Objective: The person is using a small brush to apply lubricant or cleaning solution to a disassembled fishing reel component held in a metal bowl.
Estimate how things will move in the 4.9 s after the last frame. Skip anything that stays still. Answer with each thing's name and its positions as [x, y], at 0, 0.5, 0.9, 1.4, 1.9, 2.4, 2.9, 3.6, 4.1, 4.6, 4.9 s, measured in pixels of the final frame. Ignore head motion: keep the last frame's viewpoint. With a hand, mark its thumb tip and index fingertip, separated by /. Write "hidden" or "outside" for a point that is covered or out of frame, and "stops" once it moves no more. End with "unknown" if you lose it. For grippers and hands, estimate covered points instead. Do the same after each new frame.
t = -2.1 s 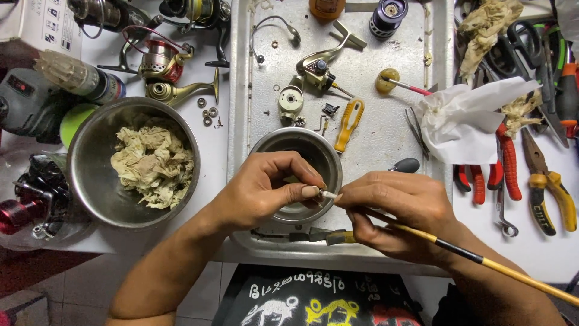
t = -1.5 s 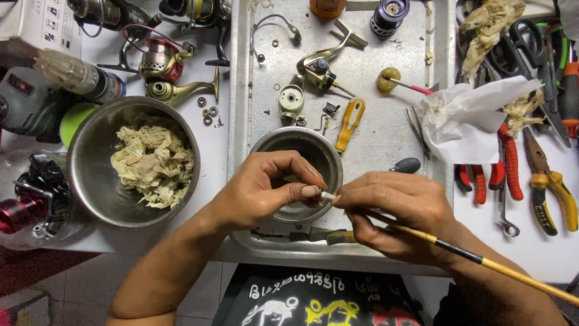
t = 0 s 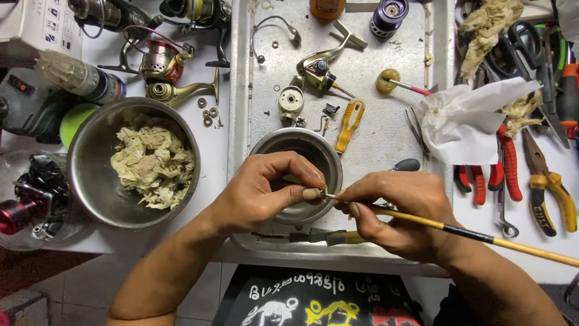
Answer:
long yellow paintbrush with black band: [466, 233] [463, 238] [463, 245] [457, 252] [458, 253] [476, 242] [482, 244] [478, 240] [478, 240] [474, 239] [470, 238]
left hand: [315, 195]/[317, 188] [314, 192]/[316, 186] [316, 191]/[318, 186] [314, 190]/[317, 187] [316, 192]/[317, 189] [296, 168]/[297, 173] [293, 165]/[288, 173] [290, 168]/[281, 174] [291, 171]/[286, 176] [295, 170]/[286, 175] [295, 172]/[290, 179]
right hand: [353, 205]/[339, 202] [351, 204]/[338, 201] [353, 201]/[336, 197] [350, 207]/[335, 204] [352, 208]/[335, 209] [368, 194]/[351, 195] [372, 197]/[355, 195] [371, 193]/[355, 191] [369, 195]/[354, 192] [370, 192]/[351, 191] [368, 192]/[350, 191]

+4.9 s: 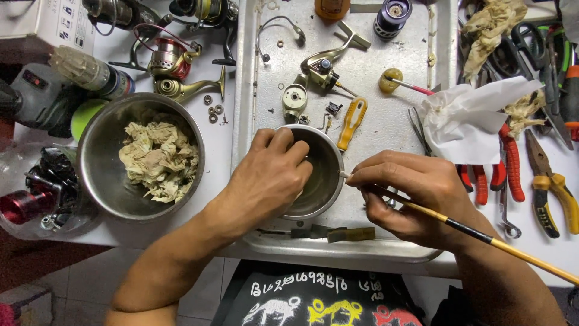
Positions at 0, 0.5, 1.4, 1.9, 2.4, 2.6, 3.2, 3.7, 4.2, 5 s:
long yellow paintbrush with black band: [468, 231] [463, 243] [460, 250] [465, 237] [399, 202] [392, 182] [371, 171] [405, 178] [459, 230] [452, 236]
small metal reel bearing: hidden [312, 174] [321, 183] [323, 186] hidden hidden hidden hidden [317, 173] [317, 175]
left hand: [298, 168]/[292, 175] [306, 177]/[305, 168] [314, 188]/[318, 172] [318, 193]/[318, 176] [298, 173]/[305, 166] [291, 170]/[288, 180] [296, 171]/[292, 180] [297, 167]/[300, 162] [313, 171]/[318, 165] [313, 171]/[317, 167]
right hand: [369, 186]/[350, 184] [353, 203]/[343, 193] [351, 201]/[347, 194] [355, 201]/[345, 196] [350, 182]/[333, 170] [340, 184]/[341, 178] [326, 179]/[329, 168] [354, 172]/[342, 170] [360, 197]/[352, 190] [355, 190]/[344, 190]

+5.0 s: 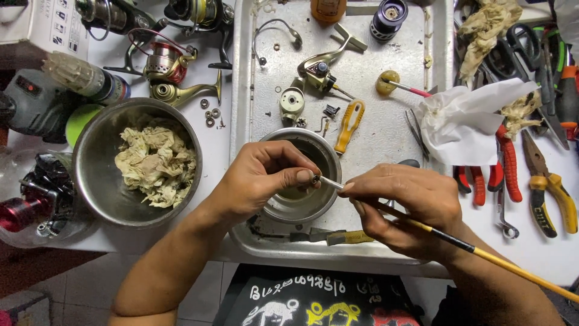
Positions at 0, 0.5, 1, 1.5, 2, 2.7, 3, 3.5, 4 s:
long yellow paintbrush with black band: [452, 240] [448, 241] [453, 237] [442, 244] [449, 243] [458, 236] [453, 236] [457, 230] [457, 227]
small metal reel bearing: [316, 179] [315, 181] [316, 181] [314, 181] [316, 179] [319, 178] [322, 174] [320, 181] [321, 191]
left hand: [312, 175]/[316, 171] [313, 175]/[316, 174] [313, 176]/[315, 175] [313, 173]/[315, 172] [313, 173]/[315, 172] [314, 175]/[318, 171] [317, 182]/[320, 169] [320, 191]/[317, 163] [324, 198]/[324, 177]
right hand: [355, 195]/[343, 195] [352, 205]/[339, 197] [355, 201]/[342, 195] [350, 208]/[336, 200] [356, 200]/[342, 195] [359, 197]/[346, 196] [360, 195]/[348, 195] [360, 194]/[348, 194] [357, 201]/[345, 200]

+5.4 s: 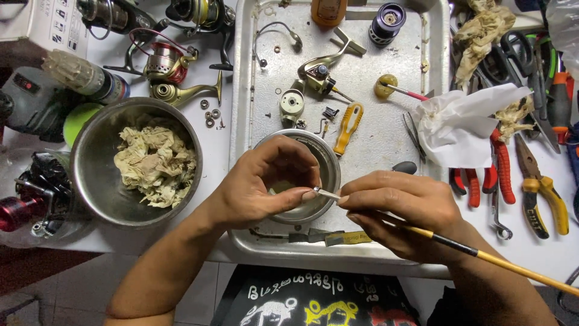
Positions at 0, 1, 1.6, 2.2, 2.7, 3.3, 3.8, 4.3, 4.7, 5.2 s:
long yellow paintbrush with black band: [454, 245] [444, 258] [443, 268] [453, 224] [446, 249] [461, 236] [478, 248] [468, 241] [464, 241] [442, 276]
left hand: [312, 198]/[313, 165] [317, 197]/[312, 172] [312, 200]/[305, 169] [318, 193]/[309, 175] [310, 186]/[299, 163] [319, 192]/[302, 178] [313, 196]/[312, 172] [316, 200]/[321, 183] [315, 199]/[320, 184] [314, 193]/[322, 181]
right hand: [350, 218]/[342, 205] [343, 213]/[342, 201] [342, 219]/[335, 206] [348, 202]/[340, 191] [341, 201]/[333, 200] [347, 199]/[337, 191] [354, 214]/[345, 209] [352, 209]/[343, 198] [351, 209]/[340, 199] [337, 207]/[336, 194]

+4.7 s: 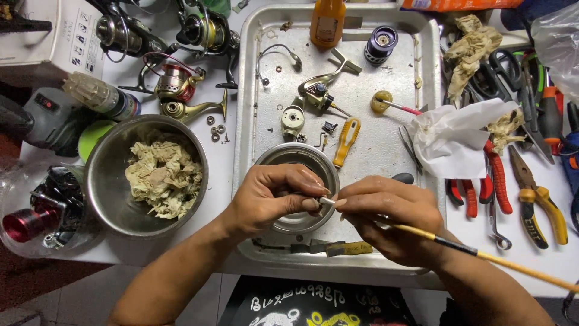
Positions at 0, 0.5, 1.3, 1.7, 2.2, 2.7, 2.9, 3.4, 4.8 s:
long yellow paintbrush with black band: [455, 246] [435, 280] [427, 275] [444, 235] [428, 280] [477, 185] [473, 236] [457, 238] [414, 171]
small metal reel bearing: [321, 201] [320, 197] [320, 192] [326, 188] [321, 194] [320, 195] [321, 194] [320, 201] [270, 161]
left hand: [315, 208]/[320, 194] [314, 202]/[322, 191] [315, 198]/[322, 185] [314, 198]/[322, 186] [314, 198]/[324, 189] [315, 197]/[320, 184] [314, 195]/[318, 189] [314, 198]/[321, 195] [266, 163]/[270, 154]
right hand: [349, 218]/[338, 207] [336, 215]/[335, 203] [334, 213]/[331, 198] [339, 203]/[336, 195] [333, 215]/[333, 200] [361, 196]/[352, 194] [351, 210]/[349, 199] [348, 218]/[336, 208] [429, 188]/[432, 172]

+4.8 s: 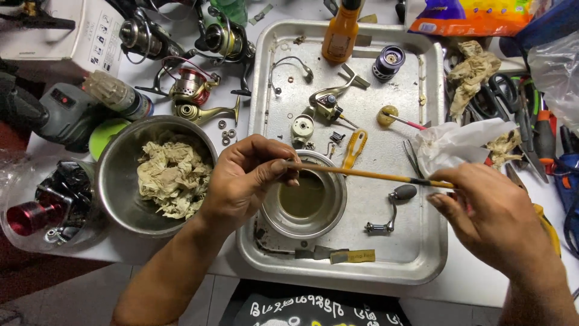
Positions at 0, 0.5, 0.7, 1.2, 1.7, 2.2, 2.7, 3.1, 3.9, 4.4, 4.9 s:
long yellow paintbrush with black band: [419, 181] [428, 191] [433, 189] [433, 185] [437, 186] [432, 194] [427, 195] [424, 199] [424, 197] [419, 198] [420, 188]
small metal reel bearing: [286, 164] [303, 176] [305, 175] [308, 172] [316, 177] [319, 181] [326, 191] [322, 192] hidden hidden [324, 181]
left hand: [282, 166]/[285, 157] [296, 178]/[299, 169] [299, 181]/[303, 169] [306, 183]/[307, 170] [311, 186]/[315, 175] [302, 191]/[316, 180] [324, 196]/[329, 189] [321, 202]/[323, 190] [327, 205]/[322, 204] [333, 214]/[319, 210] [321, 189]/[307, 197]
right hand: [433, 197]/[436, 183] [453, 199]/[460, 200] [458, 199]/[462, 185] [462, 190]/[462, 182] [459, 190]/[460, 180] [434, 203]/[443, 192] [409, 195]/[406, 176] [409, 202]/[412, 191] [394, 200]/[403, 195] [383, 198]/[400, 201] [381, 190]/[396, 187]

